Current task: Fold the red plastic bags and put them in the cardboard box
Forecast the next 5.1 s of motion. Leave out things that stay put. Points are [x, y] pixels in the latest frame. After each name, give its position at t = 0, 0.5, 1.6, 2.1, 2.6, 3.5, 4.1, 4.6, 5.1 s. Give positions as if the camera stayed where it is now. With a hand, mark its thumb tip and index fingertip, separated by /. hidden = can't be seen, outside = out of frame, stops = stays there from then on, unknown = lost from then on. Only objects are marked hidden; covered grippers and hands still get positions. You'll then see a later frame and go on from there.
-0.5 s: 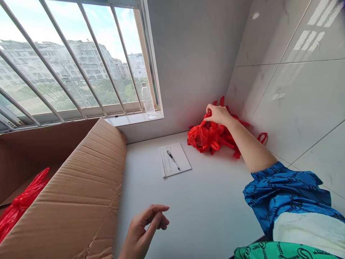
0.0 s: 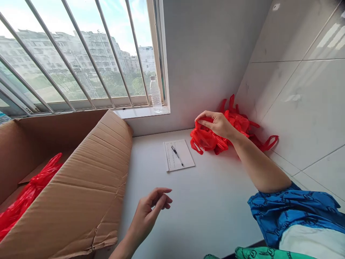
red plastic bag with candies: [204, 137] [168, 198] [176, 186] [180, 184] [179, 178] [191, 184] [184, 185] [192, 187] [185, 187]
left hand: [166, 196]/[171, 193] [158, 183]/[161, 175] [168, 179]/[168, 183] [173, 183]/[177, 176] [167, 177]/[158, 159] [180, 191]/[176, 193] [184, 203]/[175, 204] [183, 189]/[180, 195] [176, 192]/[172, 197]
right hand: [200, 121]/[196, 122] [192, 162]/[190, 161] [186, 177]/[186, 180] [185, 180]/[183, 171] [195, 166]/[198, 157] [214, 161]/[211, 158] [190, 189]/[194, 186] [199, 170]/[196, 173] [188, 187]/[191, 184]

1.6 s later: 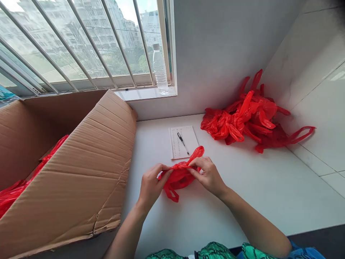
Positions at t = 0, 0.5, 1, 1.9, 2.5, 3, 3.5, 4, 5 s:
red plastic bag with candies: [178, 178] [182, 177] [182, 173] [195, 177] [187, 177] [196, 179] [188, 177] [185, 174] [185, 176]
left hand: [170, 169]/[170, 172] [175, 174]/[179, 167] [168, 170]/[158, 149] [182, 183]/[178, 183] [186, 195]/[177, 194] [185, 180]/[183, 184] [178, 181]/[174, 186] [171, 172]/[169, 173] [175, 170]/[174, 175]
right hand: [190, 168]/[190, 171] [189, 172]/[187, 162] [201, 159]/[205, 148] [224, 153]/[220, 149] [194, 179]/[198, 177] [205, 161]/[201, 164] [192, 176]/[195, 174] [198, 166]/[194, 162] [185, 171]/[182, 169]

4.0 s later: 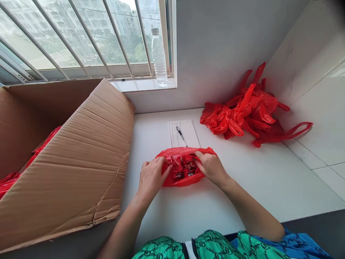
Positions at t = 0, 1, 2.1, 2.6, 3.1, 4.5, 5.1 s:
red and white candy packet: [177, 163] [179, 166] [182, 163] [180, 168] [186, 163] [177, 159] [177, 159]
left hand: [170, 165]/[167, 167] [173, 163]/[172, 168] [172, 165]/[172, 171] [171, 163]/[171, 169] [172, 166]/[172, 171] [172, 168]/[174, 162] [174, 167]/[176, 156]
right hand: [196, 160]/[192, 156] [183, 164]/[180, 162] [189, 157]/[181, 157] [185, 164]/[179, 163] [189, 158]/[195, 167] [196, 163]/[200, 165] [194, 157]/[191, 153]

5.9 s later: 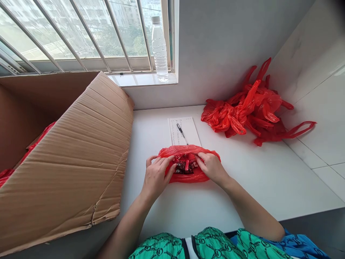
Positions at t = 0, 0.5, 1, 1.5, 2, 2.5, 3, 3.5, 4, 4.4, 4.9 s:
red plastic bag with candies: [188, 164] [187, 164] [188, 164] [187, 164] [192, 165] [196, 167] [196, 167] [196, 167] [196, 167] [191, 163] [206, 171]
red candy packet with white label: hidden hidden hidden hidden [196, 159] [186, 165] [186, 164] [210, 157] [198, 156] [198, 156] hidden
left hand: [174, 165]/[176, 159] [175, 165]/[177, 155] [175, 166]/[177, 154] [175, 165]/[177, 155] [176, 166]/[179, 156] [181, 171]/[183, 161] [176, 169]/[180, 171] [164, 162]/[166, 155] [167, 167]/[160, 150] [161, 179]/[157, 170] [143, 129]/[127, 121]
right hand: [196, 157]/[191, 158] [194, 160]/[188, 157] [193, 160]/[188, 156] [193, 160]/[191, 160] [199, 163]/[195, 161] [189, 170]/[179, 164] [196, 163]/[186, 152] [210, 164]/[217, 154] [251, 150]/[249, 140] [227, 157]/[219, 149] [261, 104]/[255, 115]

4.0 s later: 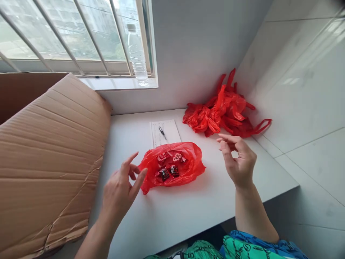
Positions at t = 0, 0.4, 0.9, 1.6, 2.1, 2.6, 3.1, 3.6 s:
red plastic bag with candies: [172, 165] [171, 165] [169, 167] [157, 161] [168, 157] [160, 163] [157, 170] [163, 172]
left hand: [146, 172]/[139, 155] [141, 186]/[136, 177] [109, 131]/[89, 123] [164, 139]/[175, 127] [166, 134]/[170, 126] [160, 128]/[171, 129] [144, 134]/[145, 132] [161, 156]/[162, 155]
right hand: [221, 147]/[219, 138] [205, 156]/[200, 150] [222, 105]/[220, 115] [155, 141]/[151, 122] [180, 116]/[166, 126] [173, 138]/[163, 137] [191, 188]/[185, 188] [171, 176]/[175, 145]

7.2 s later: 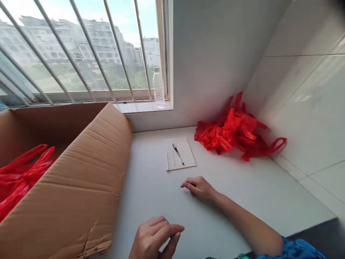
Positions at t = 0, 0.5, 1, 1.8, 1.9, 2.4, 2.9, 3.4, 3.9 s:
knotted red plastic bag: [203, 132] [203, 132] [206, 132] [188, 188] [188, 188] [186, 183] [185, 181] [183, 180] [182, 182]
left hand: [178, 224]/[186, 224] [176, 201]/[178, 202] [175, 201]/[177, 203] [166, 178]/[165, 168] [172, 178]/[174, 170] [172, 181]/[176, 172] [185, 194]/[184, 176] [186, 192]/[189, 178] [184, 191]/[180, 177]
right hand: [185, 184]/[183, 190] [208, 139]/[206, 138] [204, 129]/[204, 129] [199, 170]/[201, 172] [199, 175]/[201, 179] [195, 179]/[191, 177] [189, 198]/[183, 175] [188, 194]/[184, 173] [189, 188]/[188, 178]

